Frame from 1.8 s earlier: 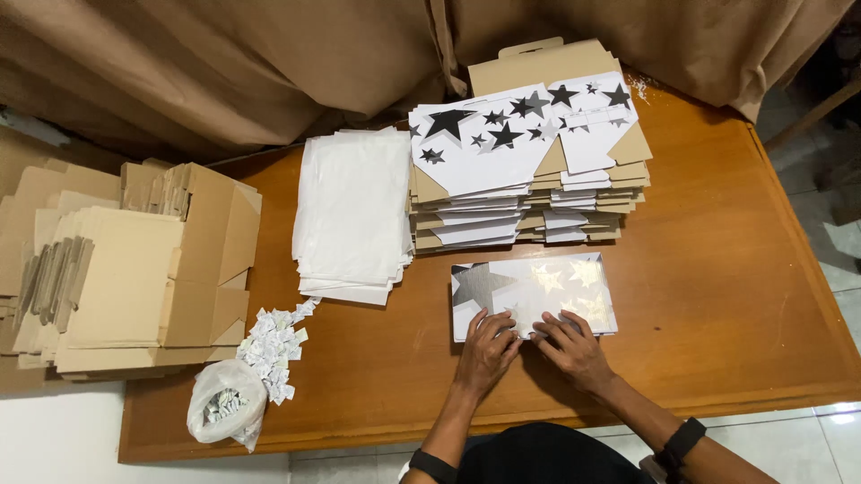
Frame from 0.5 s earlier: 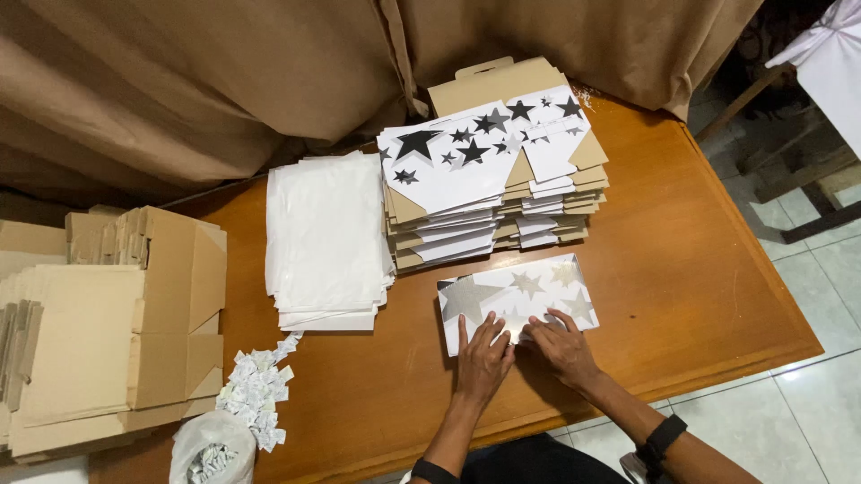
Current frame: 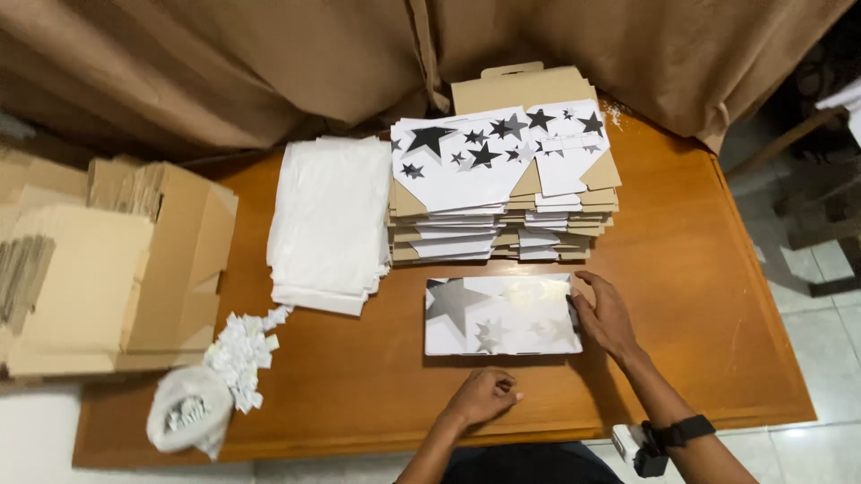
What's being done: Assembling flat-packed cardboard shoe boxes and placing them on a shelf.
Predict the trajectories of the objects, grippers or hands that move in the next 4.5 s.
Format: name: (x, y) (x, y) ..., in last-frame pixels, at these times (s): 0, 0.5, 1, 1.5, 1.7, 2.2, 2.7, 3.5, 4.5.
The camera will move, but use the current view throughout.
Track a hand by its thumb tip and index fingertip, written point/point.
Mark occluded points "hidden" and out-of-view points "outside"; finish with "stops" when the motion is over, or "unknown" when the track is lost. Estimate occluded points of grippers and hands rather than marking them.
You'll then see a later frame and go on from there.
star-patterned shoe box: (502, 316) (486, 326) (437, 378) outside outside hidden hidden hidden hidden
left hand: (521, 394)/(509, 382) (569, 384)/(508, 366) (501, 431)/(439, 438) outside outside unknown
right hand: (574, 291)/(581, 273) (571, 319)/(543, 284) (512, 364)/(485, 328) outside outside outside unknown

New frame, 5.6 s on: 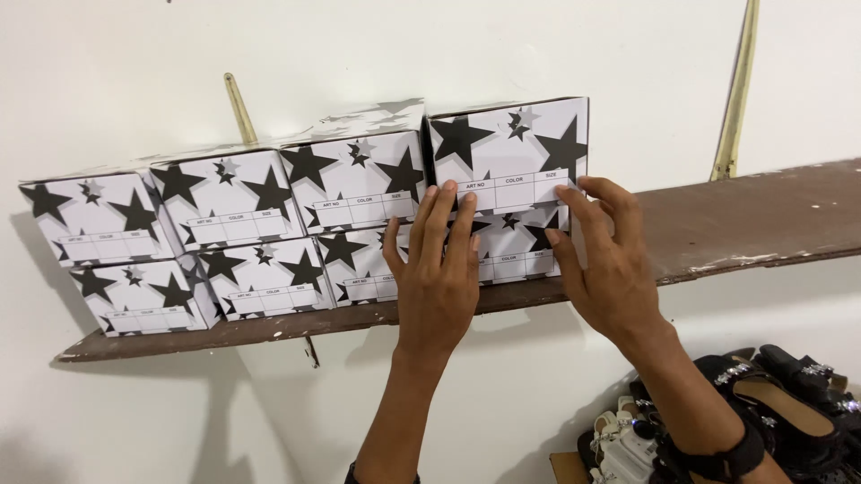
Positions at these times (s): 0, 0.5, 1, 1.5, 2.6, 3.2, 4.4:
star-patterned shoe box: (510, 155) (495, 151) (506, 172) hidden hidden hidden hidden
left hand: (475, 237)/(469, 199) (492, 250)/(462, 203) (543, 480)/(532, 451) outside outside outside unknown
right hand: (550, 234)/(562, 190) (528, 253)/(547, 196) (698, 444)/(730, 394) outside unknown

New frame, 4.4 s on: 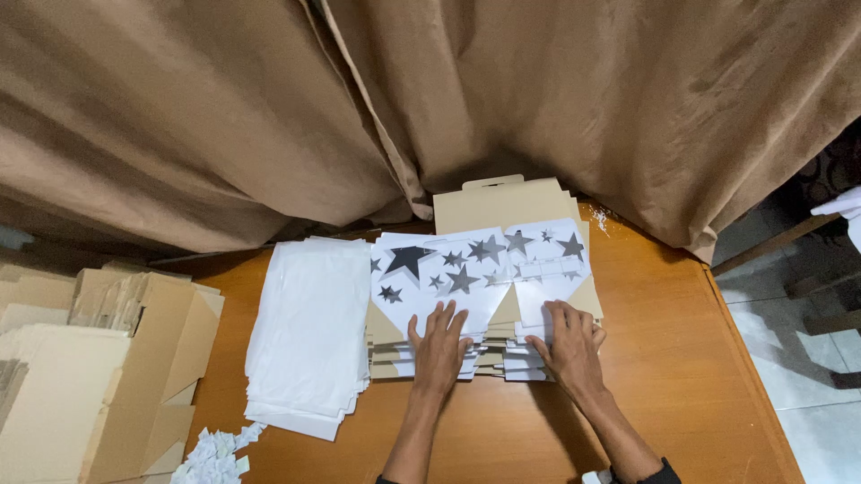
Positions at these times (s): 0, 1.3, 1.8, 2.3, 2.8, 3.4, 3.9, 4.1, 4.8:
star-patterned shoe box: (482, 276) (476, 349) (468, 480) outside outside outside outside outside outside
left hand: (469, 340)/(464, 311) (453, 361)/(475, 355) (340, 478)/(361, 453) outside outside outside outside outside outside
right hand: (529, 339)/(550, 304) (562, 386)/(567, 355) outside/(574, 461) outside outside outside/(544, 481) outside/(543, 472) outside/(547, 472) outside/(537, 452)

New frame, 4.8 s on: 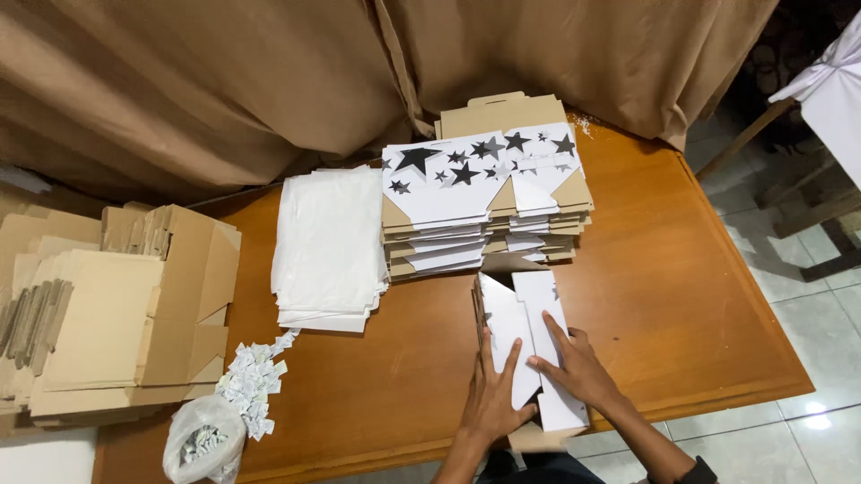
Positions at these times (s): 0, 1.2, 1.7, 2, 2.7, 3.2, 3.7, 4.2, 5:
star-patterned shoe box: (529, 352) (504, 350) (495, 345) (498, 357) (504, 355) (509, 344) (513, 344) (516, 343) (520, 353)
left hand: (534, 409)/(514, 338) (424, 347)/(422, 316) (429, 364)/(419, 337) (439, 377)/(418, 350) (449, 385)/(437, 345) (506, 362)/(458, 328) (504, 351)/(475, 321) (490, 360)/(465, 324) (489, 386)/(476, 357)
right hand: (527, 364)/(546, 313) (583, 337)/(572, 310) (531, 364)/(539, 314) (530, 363)/(528, 327) (544, 392)/(536, 335) (550, 389)/(545, 333) (559, 389)/(552, 345) (554, 390)/(550, 345) (496, 359)/(491, 325)

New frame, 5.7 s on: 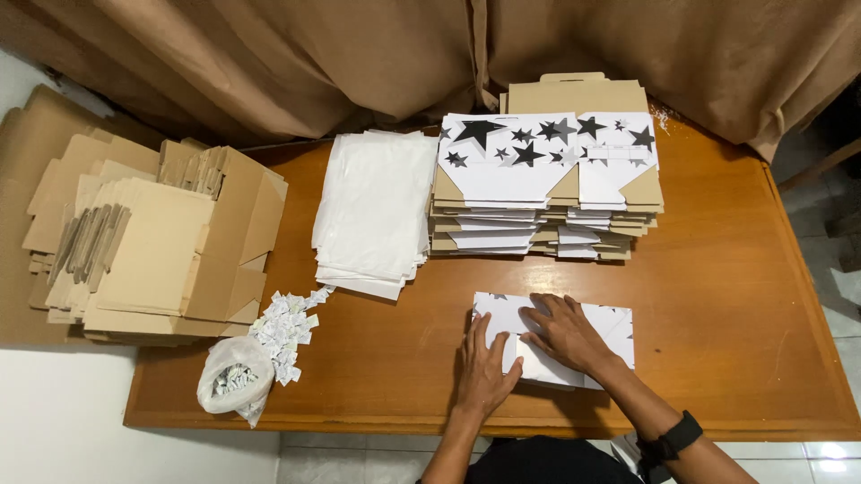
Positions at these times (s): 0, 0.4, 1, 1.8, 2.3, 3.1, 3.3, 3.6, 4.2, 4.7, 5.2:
star-patterned shoe box: (553, 340) (552, 339) (553, 332) (563, 291) (551, 301) (545, 312) (551, 316) (567, 329) (569, 338) (563, 316) (573, 303)
left hand: (520, 360)/(507, 336) (519, 353)/(492, 324) (509, 339)/(485, 306) (483, 348)/(453, 303) (499, 355)/(464, 307) (487, 326)/(481, 315) (517, 361)/(508, 349) (574, 449)/(586, 393) (501, 323)/(476, 291) (485, 339)/(479, 311) (521, 343)/(490, 311)
right hand: (526, 337)/(524, 310) (537, 331)/(533, 299) (631, 325)/(639, 315) (633, 352)/(666, 318) (617, 351)/(630, 330) (594, 378)/(609, 344) (581, 398)/(607, 332) (562, 431)/(611, 342) (643, 352)/(647, 349) (634, 335)/(646, 317) (621, 339)/(642, 298)

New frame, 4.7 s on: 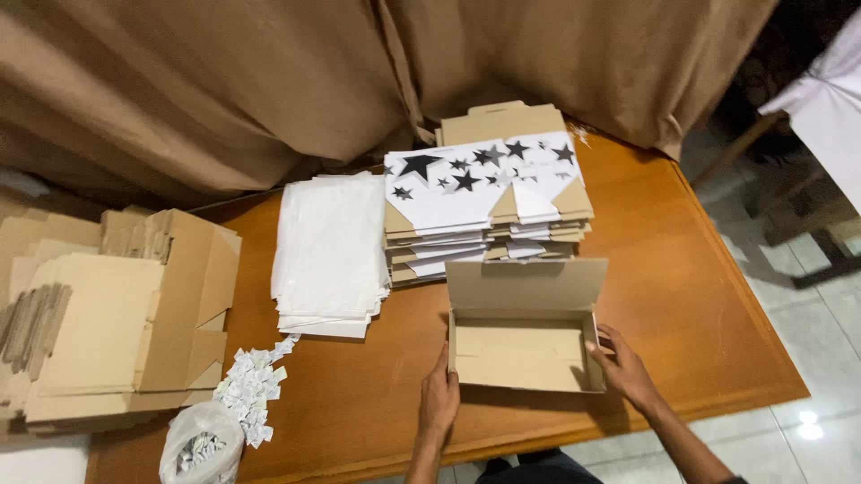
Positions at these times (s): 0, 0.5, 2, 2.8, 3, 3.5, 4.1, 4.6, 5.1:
star-patterned shoe box: (525, 336) (530, 325) (547, 315) (547, 315) (547, 315) (547, 315) (547, 315) (547, 315) hidden
white tissue paper sheet: (331, 251) (331, 251) (331, 251) (335, 247) (334, 246) (297, 238) (349, 301) (495, 276) (539, 294)
left hand: (454, 371)/(444, 344) (488, 369)/(456, 342) (335, 350)/(329, 337) (334, 313)/(338, 307) (330, 309)/(334, 304) (281, 277)/(279, 271) (319, 321)/(322, 300) (439, 266)/(468, 232) (449, 298)/(445, 283)
right hand: (593, 345)/(602, 326) (580, 350)/(593, 309) (360, 342)/(367, 316) (369, 310)/(369, 299) (366, 301)/(364, 293) (345, 315)/(359, 269) (452, 326)/(450, 303) (552, 322)/(505, 332) (618, 302)/(604, 297)

